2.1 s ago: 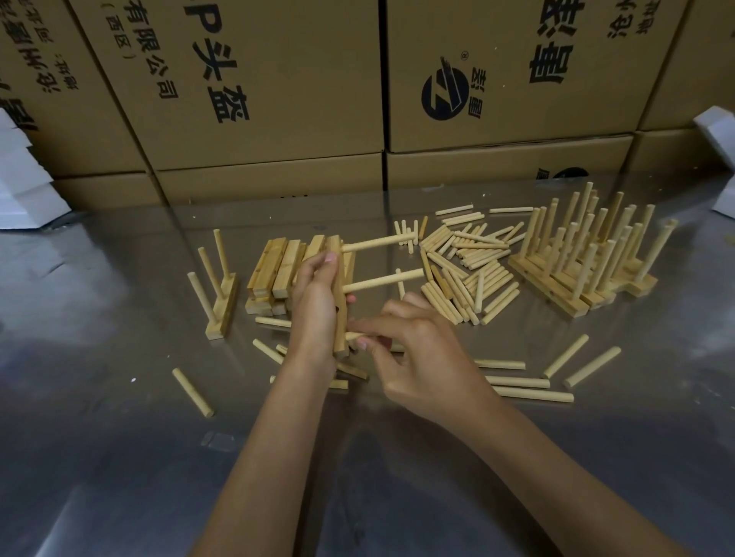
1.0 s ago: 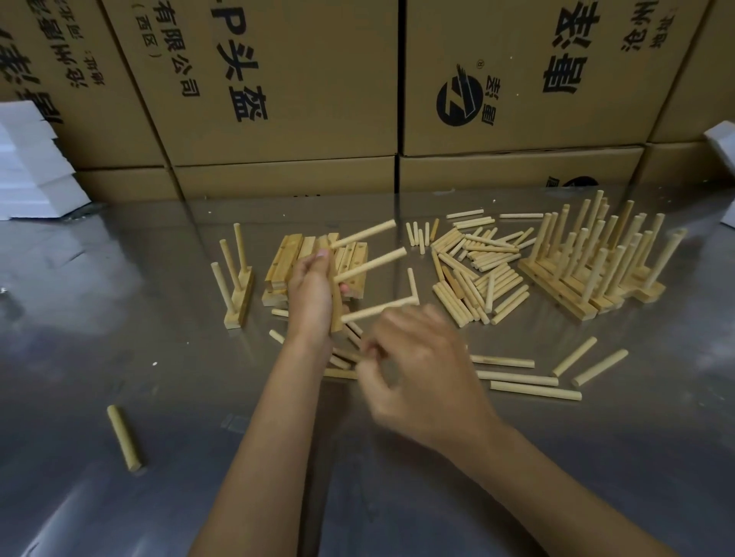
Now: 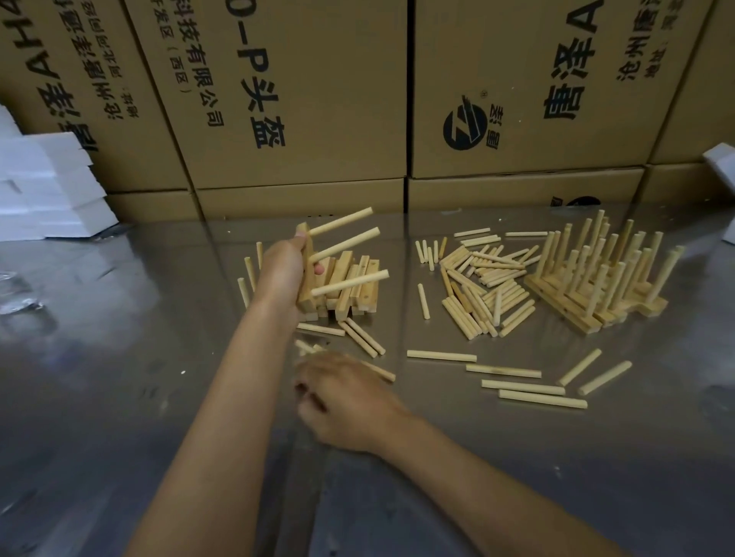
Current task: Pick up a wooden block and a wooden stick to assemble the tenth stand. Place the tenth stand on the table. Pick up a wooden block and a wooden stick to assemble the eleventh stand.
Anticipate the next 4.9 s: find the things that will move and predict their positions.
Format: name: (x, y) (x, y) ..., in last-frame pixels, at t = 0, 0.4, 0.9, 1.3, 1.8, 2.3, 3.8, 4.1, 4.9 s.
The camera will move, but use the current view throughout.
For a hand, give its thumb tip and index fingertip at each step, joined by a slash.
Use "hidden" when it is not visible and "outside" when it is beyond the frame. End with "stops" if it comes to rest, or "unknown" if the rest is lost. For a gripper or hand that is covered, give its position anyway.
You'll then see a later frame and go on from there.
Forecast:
wooden stand with three pegs: (310, 266) (259, 272) (220, 328) (225, 322) (231, 317) stops
bunch of wooden sticks: (345, 349) (396, 329) (395, 326) (411, 322) stops
wooden block with three holes: hidden (348, 291) (348, 291) (348, 291) (348, 291) (355, 282) (363, 309) (376, 326) (386, 332)
wooden stick: hidden hidden hidden hidden hidden hidden (438, 329) (434, 295) (449, 312)
left hand: (299, 229)/(315, 238) (244, 242)/(260, 247) (205, 312)/(213, 318) (219, 309)/(220, 323) (185, 278)/(176, 266) (375, 306)/(369, 287) (366, 275)/(390, 280) (395, 296)/(405, 281) (413, 303)/(429, 281)
right hand: (303, 399)/(303, 391) (391, 352)/(383, 350) (394, 352)/(386, 350) (392, 351)/(383, 348) (396, 346)/(386, 343) (424, 330)/(413, 325) (429, 360)/(433, 364) (440, 307)/(430, 292) (447, 313)/(435, 312)

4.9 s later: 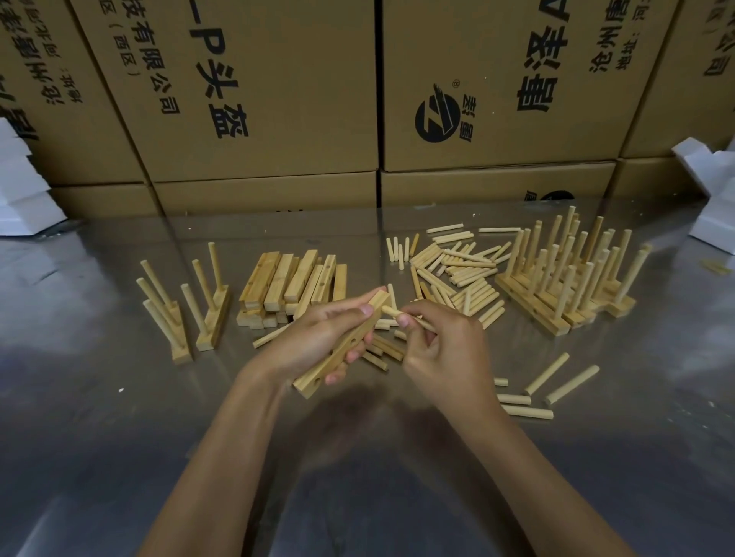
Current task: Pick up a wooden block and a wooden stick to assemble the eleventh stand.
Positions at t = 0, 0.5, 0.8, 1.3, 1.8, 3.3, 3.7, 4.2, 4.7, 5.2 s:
wooden block with three holes: (342, 342) (332, 333) (300, 319) (301, 319) (330, 326) (288, 313) (302, 309) (333, 318) (347, 313) (365, 331)
wooden stick: (410, 319) (396, 296) (350, 269) (350, 267) (394, 290) (325, 259) (343, 255) (383, 275) (401, 276) (424, 304)
wooden stick: hidden hidden (376, 358) (339, 321) (372, 335) (326, 293) (344, 291) (379, 314) (392, 318) (410, 344)
wooden stick: hidden hidden hidden hidden hidden (345, 351) (352, 358) (359, 363) (375, 368) (382, 392)
left hand: (372, 310)/(389, 286) (353, 296)/(365, 280) (307, 278)/(313, 268) (307, 278)/(319, 269) (342, 284)/(354, 271) (282, 277)/(291, 272) (298, 275)/(307, 266) (335, 273)/(338, 258) (352, 272)/(355, 248) (379, 291)/(383, 266)
right hand: (408, 321)/(396, 320) (402, 304)/(414, 274) (366, 360)/(373, 355) (366, 335)/(352, 325) (372, 335)/(356, 320) (364, 359)/(361, 357) (335, 351)/(331, 347) (341, 367)/(333, 356) (346, 364)/(361, 370) (352, 367)/(356, 395)

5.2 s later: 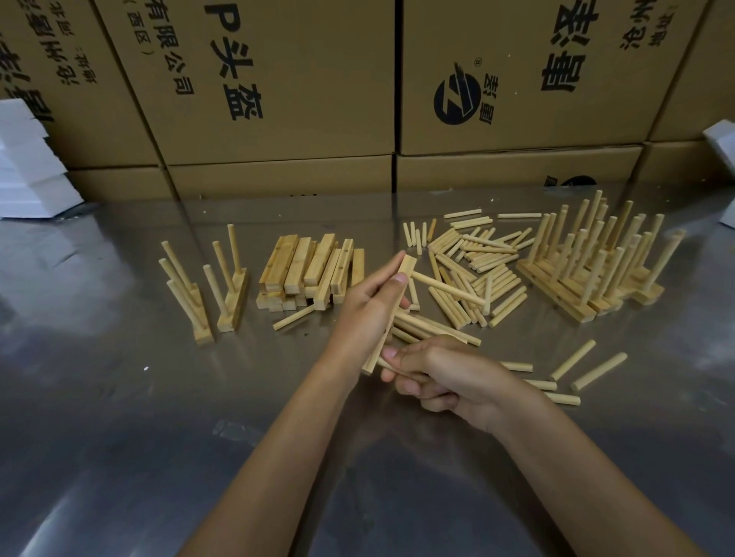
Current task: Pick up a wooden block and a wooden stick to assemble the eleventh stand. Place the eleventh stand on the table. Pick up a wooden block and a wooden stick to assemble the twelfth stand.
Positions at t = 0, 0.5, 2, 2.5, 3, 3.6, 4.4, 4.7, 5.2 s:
wooden block with three holes: (388, 315) (354, 304) (242, 323) (237, 301) stops
wooden stick: (448, 288) (393, 252) (227, 270) (235, 251) (241, 251) stops
wooden stick: (433, 328) (394, 287) (235, 294) (230, 272) stops
wooden stick: (408, 374) (396, 326) (236, 319) (219, 295) stops
wooden block with three holes: hidden hidden (355, 274) (355, 274) (355, 274) (366, 287) (350, 274) (359, 290) (380, 288)
wooden stick: hidden hidden hidden hidden hidden (404, 376) (425, 305) (403, 332) (409, 342)
left hand: (403, 274)/(406, 249) (352, 271)/(359, 260) unknown
right hand: (376, 349)/(381, 378) (391, 317)/(372, 336) (233, 345)/(250, 333) (225, 327)/(241, 326) (383, 298)/(383, 306) (407, 345)/(412, 340) (426, 312)/(426, 314) (393, 334)/(384, 328) (388, 342)/(382, 341)

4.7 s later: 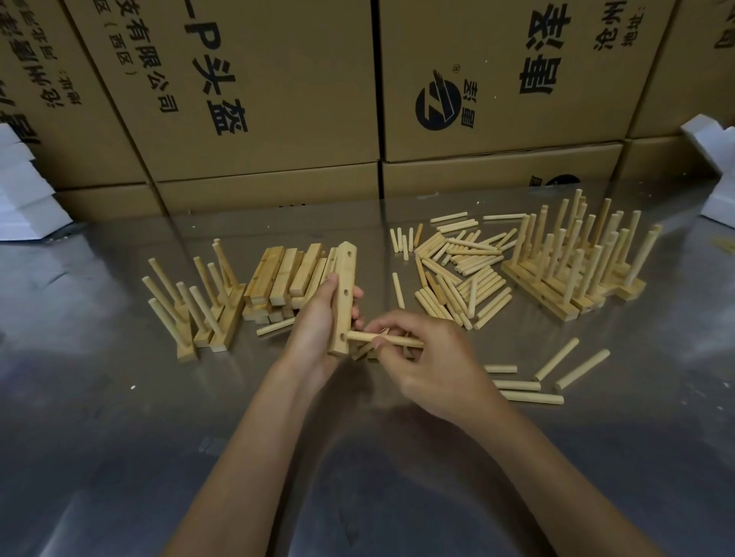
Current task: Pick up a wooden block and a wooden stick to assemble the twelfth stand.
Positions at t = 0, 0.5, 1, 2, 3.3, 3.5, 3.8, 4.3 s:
wooden block with three holes: (342, 299) (362, 297) (363, 294) (371, 293) (335, 313) (345, 318) (348, 332) (358, 340)
wooden stick: (385, 339) (392, 349) (394, 337) (399, 347) (376, 342) (383, 347) (378, 375) (389, 400)
wooden stick: (496, 369) (496, 369) (496, 369) (496, 369) (496, 369) (471, 366) (455, 304) (425, 309)
left hand: (335, 274)/(364, 296) (349, 269)/(380, 300) (352, 265)/(389, 293) (358, 263)/(393, 292) (342, 282)/(340, 256) (356, 284)/(356, 264) (364, 295)/(376, 276) (384, 292)/(393, 293)
right hand: (375, 342)/(366, 336) (370, 350)/(364, 349) (375, 330)/(373, 340) (377, 341)/(378, 349) (478, 355)/(471, 356) (482, 373)/(476, 367) (460, 319)/(458, 316) (430, 312)/(409, 306)

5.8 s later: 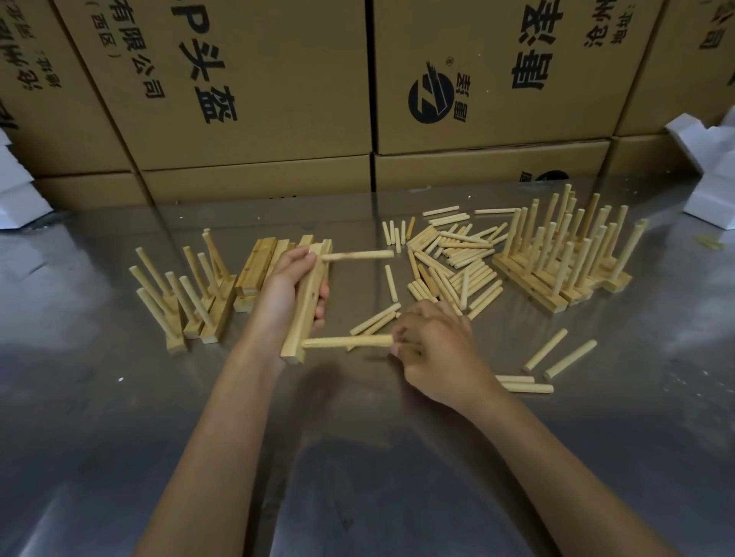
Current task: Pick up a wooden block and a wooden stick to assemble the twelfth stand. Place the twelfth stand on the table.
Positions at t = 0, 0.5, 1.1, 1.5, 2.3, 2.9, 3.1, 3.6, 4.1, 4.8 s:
wooden block with three holes: (304, 303) (340, 313) (347, 314) (349, 317) (321, 303) (273, 353) (253, 349) (238, 328) (224, 315) (224, 315)
wooden stick: (348, 341) (375, 367) (382, 380) (383, 382) (378, 316) (309, 336) (268, 340) (235, 319) (207, 301) (207, 301)
wooden stick: (357, 255) (405, 271) (413, 284) (415, 288) (345, 241) (271, 283) (243, 299) (226, 277) (213, 260) (213, 260)
wooden stick: (397, 347) (369, 307) (381, 320) (385, 325) (362, 275) (280, 308) (253, 316) (229, 296) (208, 279) (208, 279)
left hand: (314, 255)/(320, 245) (361, 265)/(372, 252) (370, 265)/(380, 253) (371, 268)/(381, 254) (300, 262)/(306, 252) (216, 251)/(239, 242) (188, 253)/(207, 239) (147, 238)/(162, 220) (262, 263)/(278, 254) (332, 290)/(314, 284)
right hand: (393, 345)/(390, 344) (379, 312)/(370, 313) (387, 318)/(378, 335) (387, 317)/(377, 340) (333, 333)/(338, 331) (279, 383)/(305, 390) (251, 383)/(270, 389) (235, 339)/(234, 349) (257, 355)/(252, 339) (395, 321)/(381, 323)

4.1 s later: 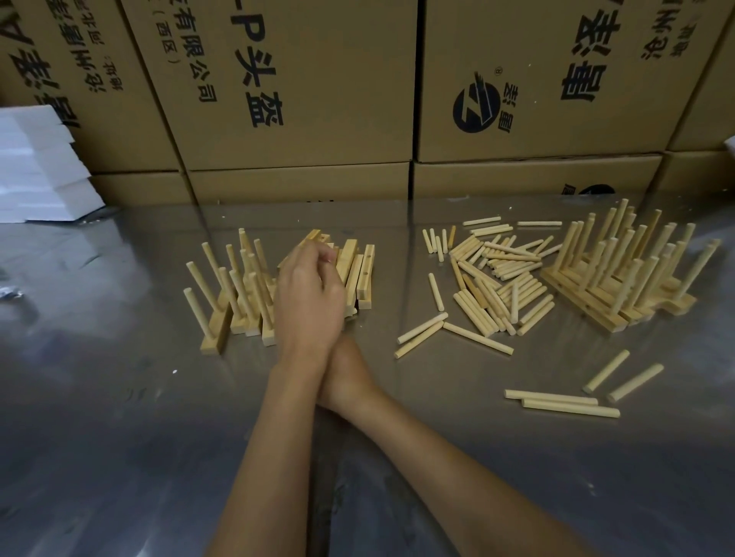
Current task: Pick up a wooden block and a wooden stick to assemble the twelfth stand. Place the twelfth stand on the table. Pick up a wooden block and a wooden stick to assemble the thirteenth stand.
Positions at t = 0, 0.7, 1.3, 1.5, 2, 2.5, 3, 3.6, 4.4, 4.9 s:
wooden block with three holes: (353, 283) (358, 279) (449, 269) (522, 296) (422, 295) (412, 329) (429, 341) (434, 342) (385, 315) (378, 318)
wooden stick: (478, 338) (478, 338) (478, 338) (478, 338) (473, 337) (464, 298) (488, 308) (494, 316) (428, 268) (417, 272)
left hand: (318, 266)/(334, 257) (380, 296)/(361, 289) (423, 295)/(413, 301) (483, 323)/(473, 319) (425, 296)/(405, 245) (419, 276)/(442, 274) (465, 293)/(466, 275) (460, 297)/(468, 277) (390, 267)/(402, 258) (375, 273)/(402, 275)
right hand: (307, 356)/(301, 341) (448, 331)/(435, 332) (481, 287)/(470, 296) (521, 268)/(511, 287) (484, 332)/(491, 337) (488, 317)/(465, 294) (487, 311)/(479, 304) (492, 311)/(484, 312) (520, 310)/(515, 315) (491, 325)/(490, 326)

